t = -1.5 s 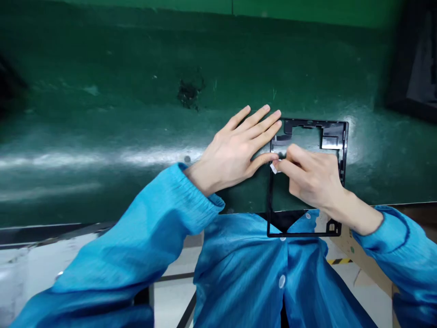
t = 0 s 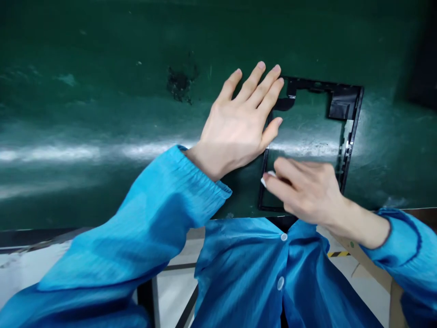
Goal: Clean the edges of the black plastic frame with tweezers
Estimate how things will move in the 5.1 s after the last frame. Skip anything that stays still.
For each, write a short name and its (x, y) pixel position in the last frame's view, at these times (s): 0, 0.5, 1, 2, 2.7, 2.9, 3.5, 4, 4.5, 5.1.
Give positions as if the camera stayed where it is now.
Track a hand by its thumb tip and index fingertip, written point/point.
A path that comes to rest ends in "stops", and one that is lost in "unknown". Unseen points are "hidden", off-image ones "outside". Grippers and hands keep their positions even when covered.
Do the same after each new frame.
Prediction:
black plastic frame: (311, 148) (309, 149) (308, 149) (304, 158) (338, 140) (334, 180) (328, 190) (328, 190) stops
small white wipe: (267, 179) (266, 189) (263, 185) (254, 202) (273, 151) (275, 152) (272, 152) (275, 149) (271, 167) (270, 165)
right hand: (273, 171)/(275, 182) (272, 182)/(276, 197) (271, 177)/(273, 189) (258, 203)/(267, 209) (288, 146)/(282, 154) (289, 145)/(285, 155) (287, 147)/(280, 155) (293, 142)/(285, 153) (285, 159)/(279, 168) (284, 159)/(279, 168)

